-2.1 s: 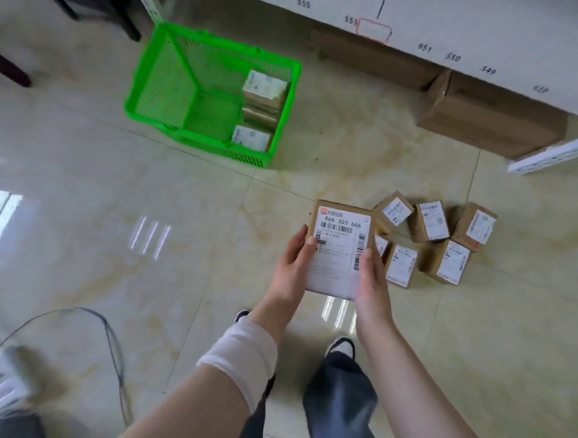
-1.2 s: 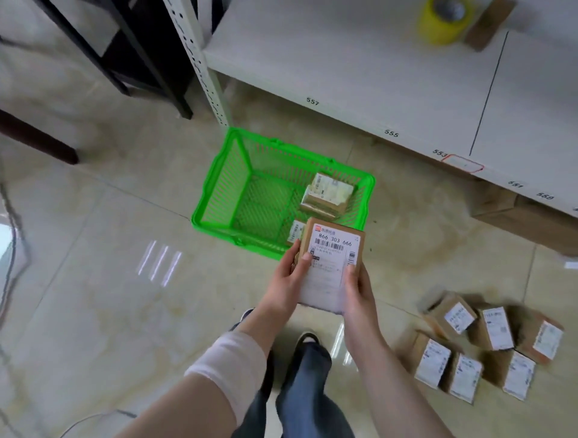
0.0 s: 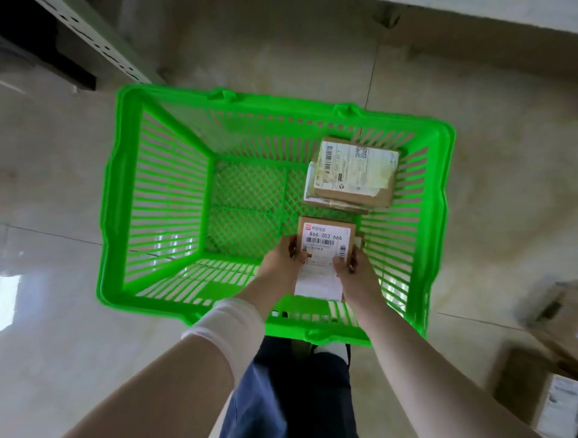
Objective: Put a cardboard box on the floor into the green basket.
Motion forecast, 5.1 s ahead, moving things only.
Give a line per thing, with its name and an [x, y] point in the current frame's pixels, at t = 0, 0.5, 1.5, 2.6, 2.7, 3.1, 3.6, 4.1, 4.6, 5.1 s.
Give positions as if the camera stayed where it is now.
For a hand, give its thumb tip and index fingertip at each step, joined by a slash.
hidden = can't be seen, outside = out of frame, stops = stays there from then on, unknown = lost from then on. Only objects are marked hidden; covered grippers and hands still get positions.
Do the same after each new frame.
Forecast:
cardboard box labeled 866 303 666: [323, 257] [317, 259] [328, 266] [337, 263] stops
left hand: [303, 249]/[297, 236] [317, 226]/[312, 209] [300, 267]/[288, 258] [354, 303]/[340, 298] [429, 351]/[396, 367] outside unknown
right hand: [333, 258]/[337, 247] [325, 257]/[337, 260] [366, 240]/[382, 239] [450, 297]/[443, 284] [551, 354]/[511, 323] outside unknown

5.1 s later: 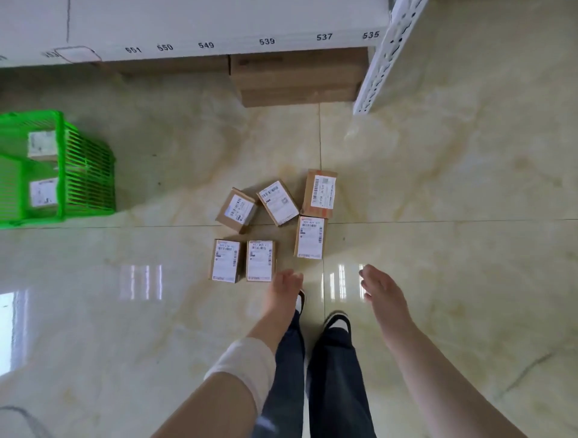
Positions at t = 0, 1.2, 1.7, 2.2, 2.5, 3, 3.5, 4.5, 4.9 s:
cardboard box labeled 900 A09 072: [310, 238] [314, 237] [325, 282] [195, 301] [46, 343] outside outside outside [26, 174]
left hand: [297, 276]/[292, 271] [304, 239]/[299, 234] [303, 284]/[300, 271] [157, 315]/[166, 283] outside/[24, 326] outside outside outside [12, 173]/[22, 170]
right hand: [361, 267]/[354, 271] [318, 239]/[321, 230] [335, 282]/[340, 266] [209, 296]/[218, 266] [49, 341]/[86, 304] outside outside outside [31, 174]/[45, 173]

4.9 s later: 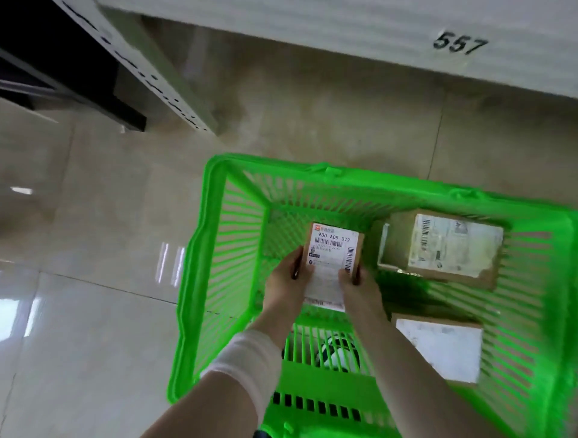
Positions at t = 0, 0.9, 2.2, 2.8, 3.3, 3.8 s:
cardboard box labeled 900 A09 072: [330, 266] [326, 259] [348, 237] [346, 242] stops
left hand: [315, 266]/[305, 247] [302, 227]/[300, 228] [317, 240]/[313, 237] [372, 281]/[338, 261] outside unknown
right hand: [340, 269]/[342, 260] [333, 280]/[324, 284] [366, 259]/[368, 262] [429, 326]/[416, 317] unknown

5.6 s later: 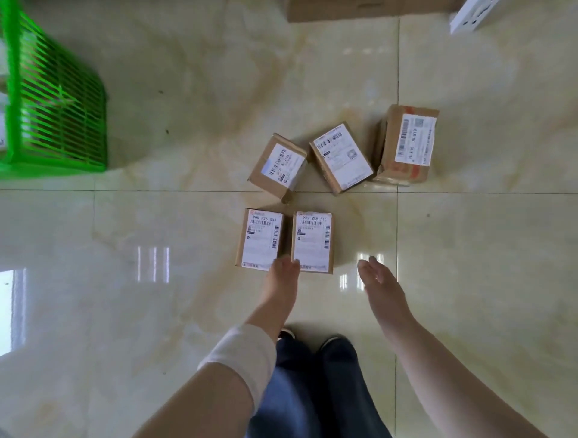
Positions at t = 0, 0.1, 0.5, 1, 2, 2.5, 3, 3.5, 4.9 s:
cardboard box labeled 922 M58 F11: [312, 242] [312, 242] [315, 239] [320, 290] outside outside outside outside outside
right hand: [359, 260]/[365, 252] [339, 248]/[344, 249] [325, 245]/[328, 235] [342, 302]/[331, 280] outside outside outside outside outside

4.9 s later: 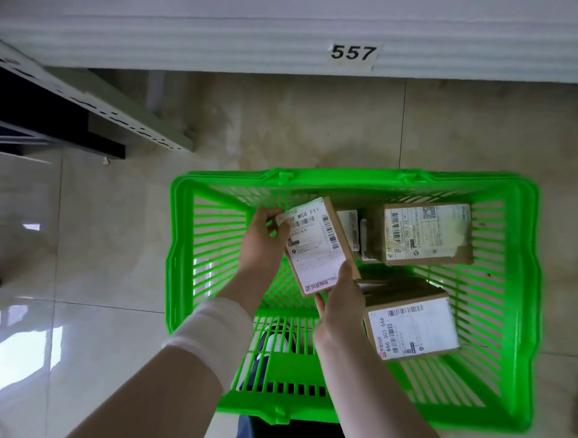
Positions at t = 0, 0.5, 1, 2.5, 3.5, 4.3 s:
cardboard box labeled 922 M58 F11: [317, 246] [320, 226] stops
left hand: [288, 219]/[284, 212] [285, 246]/[282, 249] [272, 232]/[294, 241] outside unknown
right hand: [343, 260]/[338, 268] [358, 222]/[368, 217] [409, 264]/[404, 263] outside unknown

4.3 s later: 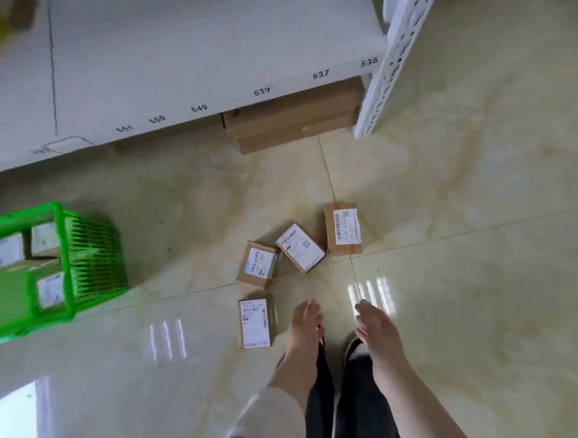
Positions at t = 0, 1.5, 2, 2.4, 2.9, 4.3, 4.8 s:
cardboard box with QR code label: [300, 247] [244, 288] outside outside outside [12, 296] [38, 293]
left hand: [313, 306]/[322, 299] [231, 321]/[232, 297] outside/[8, 404] outside outside [9, 297]/[19, 284] [36, 288]/[36, 275]
right hand: [359, 300]/[357, 296] [262, 292]/[278, 260] [5, 429]/[55, 380] outside outside [18, 298]/[37, 289] [49, 295]/[65, 288]

